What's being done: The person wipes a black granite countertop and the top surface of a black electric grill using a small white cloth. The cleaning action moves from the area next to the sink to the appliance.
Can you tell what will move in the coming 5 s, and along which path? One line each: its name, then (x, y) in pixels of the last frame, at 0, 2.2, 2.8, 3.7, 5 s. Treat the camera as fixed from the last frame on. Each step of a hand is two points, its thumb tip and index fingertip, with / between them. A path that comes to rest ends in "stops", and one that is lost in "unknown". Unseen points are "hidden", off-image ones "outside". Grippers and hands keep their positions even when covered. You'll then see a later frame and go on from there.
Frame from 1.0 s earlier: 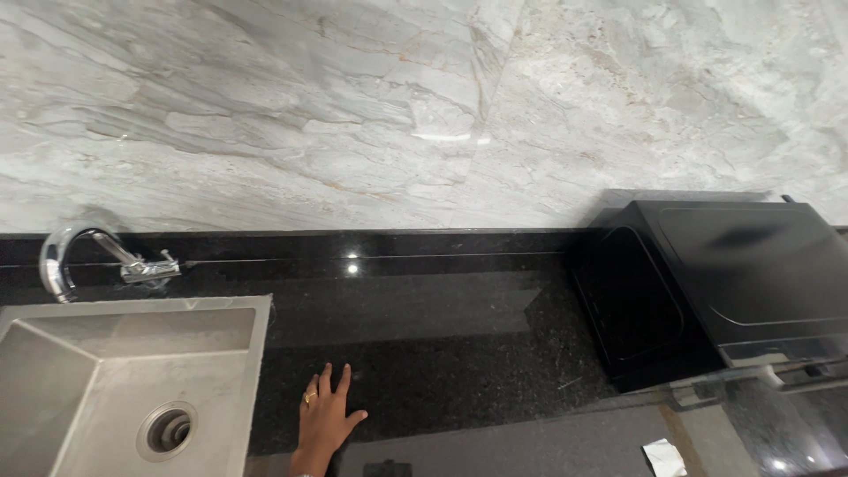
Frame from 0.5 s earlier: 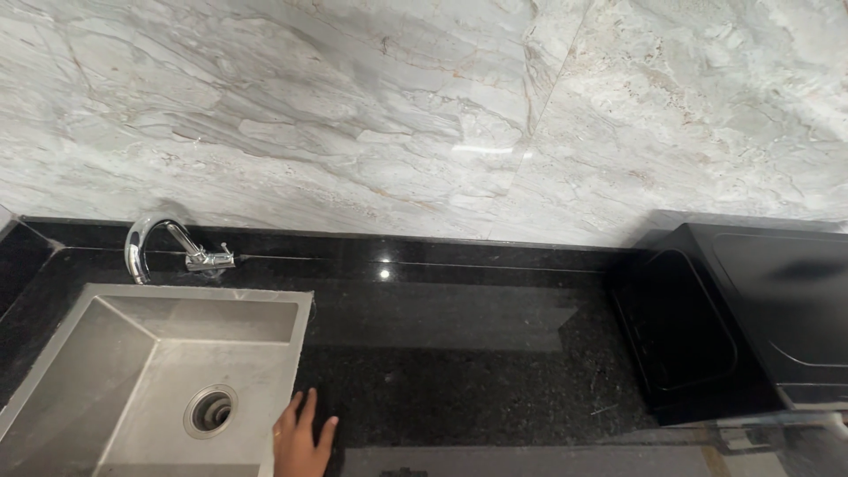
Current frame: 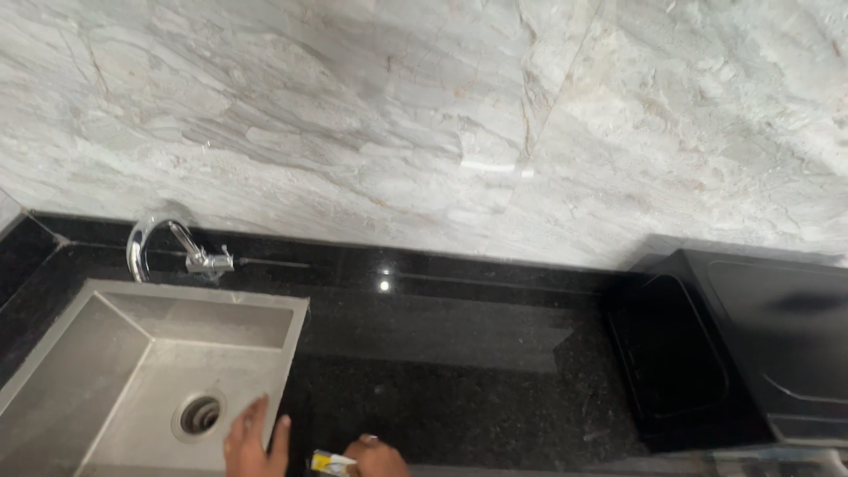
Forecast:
small folded white cloth with yellow and gray print: (333, 464) (352, 289) (408, 300) (382, 320) (367, 364)
left hand: (285, 422)/(265, 396) (346, 385)/(338, 361) (343, 332)/(338, 308) (335, 334)/(338, 308) (335, 337)/(340, 310)
right hand: (353, 466)/(350, 456) (354, 301)/(345, 291) (408, 314)/(400, 301) (378, 335)/(371, 323) (360, 376)/(357, 369)

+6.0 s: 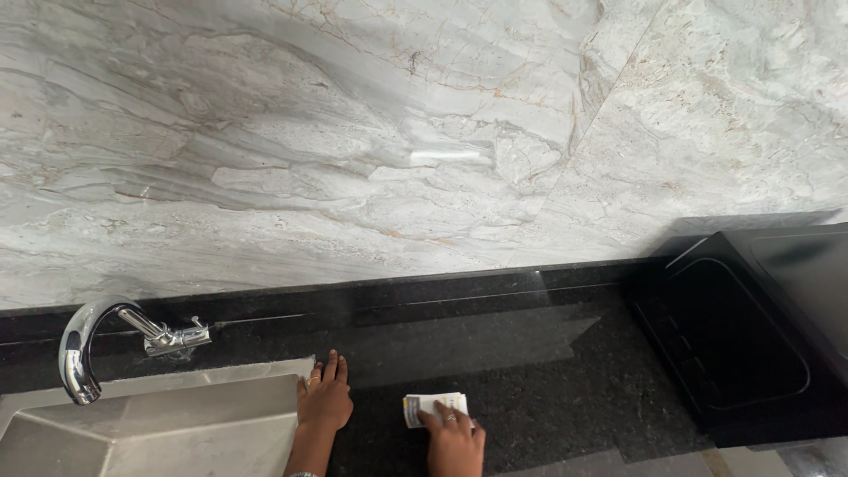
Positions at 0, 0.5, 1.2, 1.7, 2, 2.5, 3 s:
small folded white cloth with yellow and gray print: (435, 409) (367, 442) (428, 413) (434, 427) (377, 455) (372, 476) (468, 456)
left hand: (345, 391)/(341, 359) (347, 390)/(339, 362) (347, 391)/(338, 361) (348, 402)/(349, 372) (345, 410)/(352, 377) (346, 417)/(354, 378) (347, 421)/(354, 376)
right hand: (437, 429)/(423, 409) (354, 461)/(354, 452) (428, 434)/(414, 417) (431, 447)/(423, 427) outside/(365, 465) outside outside/(454, 454)

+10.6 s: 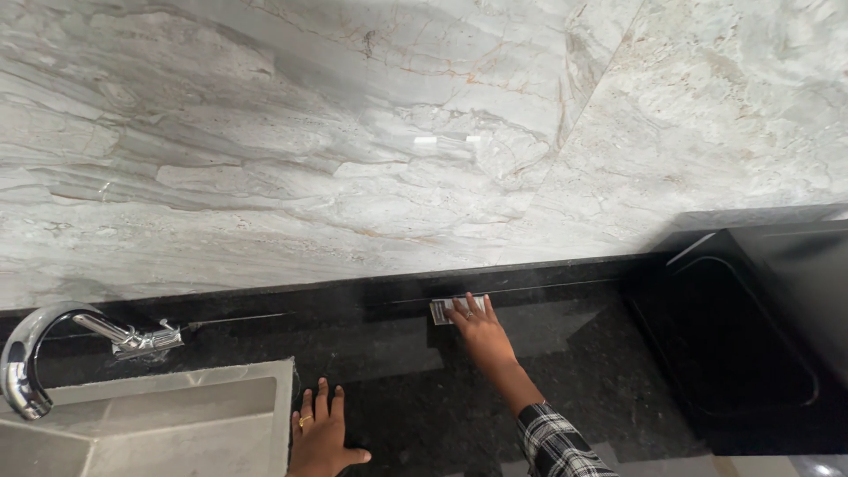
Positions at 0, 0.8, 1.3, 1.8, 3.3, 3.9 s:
small folded white cloth with yellow and gray print: (460, 309) (407, 318) (348, 334) (431, 323) (446, 345) (440, 361)
left hand: (367, 457)/(338, 391) (385, 410)/(366, 357) (333, 396)/(324, 363) (363, 419)/(338, 379) stops
right hand: (469, 329)/(449, 306) (406, 333)/(388, 317) (346, 352)/(330, 341) (431, 338)/(413, 322) (460, 363)/(437, 345) (454, 382)/(431, 363)

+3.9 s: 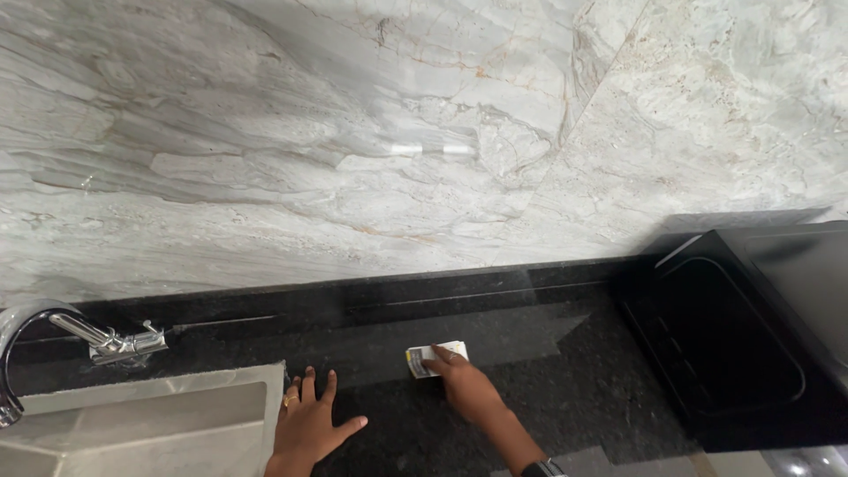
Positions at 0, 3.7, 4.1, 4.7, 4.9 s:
small folded white cloth with yellow and gray print: (437, 359) hidden hidden outside outside
left hand: (364, 421)/(332, 374) (359, 421)/(333, 362) (356, 418)/(333, 361) (314, 386)/(307, 395) (293, 401)/(293, 397)

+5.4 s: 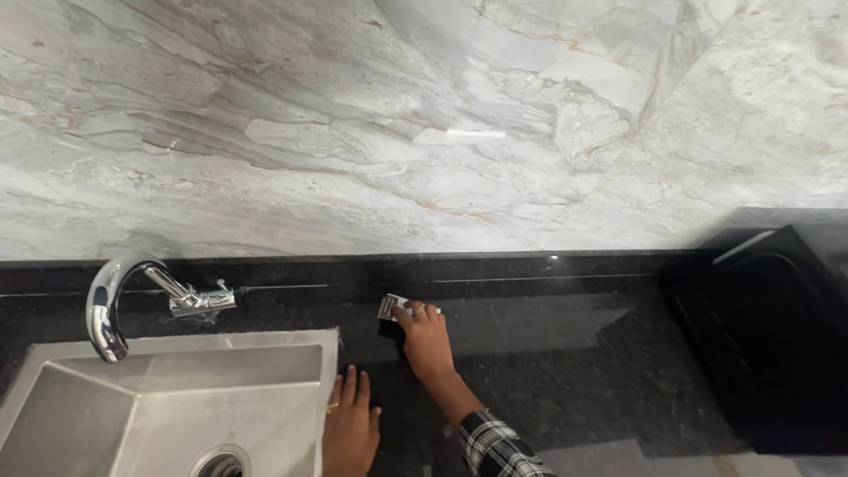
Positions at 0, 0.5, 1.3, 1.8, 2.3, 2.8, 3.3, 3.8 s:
small folded white cloth with yellow and gray print: (407, 310) (364, 300) (372, 334) (430, 335) (366, 379) (448, 378) (381, 410) (423, 431)
left hand: (374, 409)/(362, 372) (382, 408)/(364, 370) (379, 412)/(362, 373) (379, 409)/(363, 377) (357, 395)/(344, 372) (371, 393)/(352, 377) (373, 397)/(352, 377) (378, 396)/(358, 378)
right hand: (412, 330)/(395, 307) (364, 321)/(347, 303) (384, 354)/(364, 347) (429, 358)/(415, 336) (374, 409)/(360, 397) (449, 399)/(435, 382) (379, 442)/(373, 424) (426, 455)/(411, 444)

